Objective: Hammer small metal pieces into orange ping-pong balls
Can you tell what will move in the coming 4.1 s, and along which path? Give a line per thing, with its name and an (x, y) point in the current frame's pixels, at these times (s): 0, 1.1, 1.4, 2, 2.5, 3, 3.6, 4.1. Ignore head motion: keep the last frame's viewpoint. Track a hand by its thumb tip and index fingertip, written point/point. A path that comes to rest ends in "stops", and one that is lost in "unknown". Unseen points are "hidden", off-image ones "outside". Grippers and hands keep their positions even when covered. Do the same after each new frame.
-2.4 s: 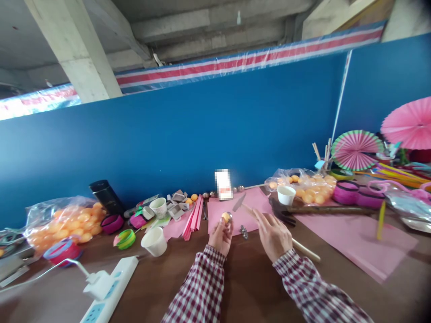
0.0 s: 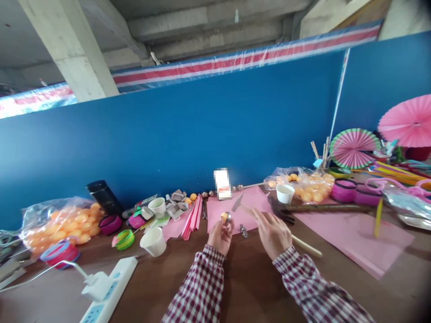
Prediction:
small hammer with light wooden handle: (294, 240) (293, 241) (293, 240) (298, 241) (297, 244) (286, 236) stops
right hand: (260, 220)/(253, 207) (258, 222)/(251, 208) (257, 222)/(251, 208) (267, 220)/(262, 218) (262, 219)/(256, 215) unknown

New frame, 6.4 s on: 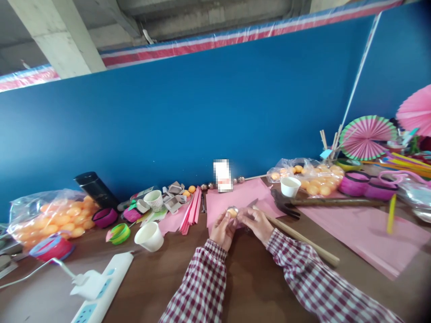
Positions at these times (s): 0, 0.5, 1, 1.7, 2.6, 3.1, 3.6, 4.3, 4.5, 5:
left hand: (230, 213)/(230, 209) (230, 214)/(230, 208) (231, 213)/(231, 209) (232, 215)/(233, 209) (233, 215)/(235, 210) (233, 215)/(235, 210) (236, 214)/(238, 212) stops
right hand: (240, 216)/(238, 219) (239, 216)/(238, 219) (239, 217)/(239, 221) (239, 217)/(236, 209) stops

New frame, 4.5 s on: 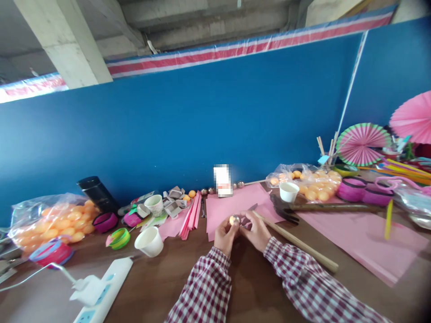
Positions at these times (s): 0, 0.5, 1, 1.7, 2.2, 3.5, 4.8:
orange ping-pong ball studded with metal pieces: (234, 221) (235, 220) (234, 220) (223, 216) (223, 216) (225, 217) (227, 217)
left hand: (238, 222)/(238, 214) (237, 221)/(238, 214) (231, 219)/(232, 214) (223, 217)/(220, 213) (220, 217)/(219, 213) (222, 217)/(223, 212) (226, 218)/(222, 209)
right hand: (239, 225)/(236, 215) (241, 226)/(236, 215) (239, 227)/(235, 214) (268, 219)/(265, 219) (263, 213)/(258, 206) (255, 217)/(244, 202) (255, 217)/(245, 202)

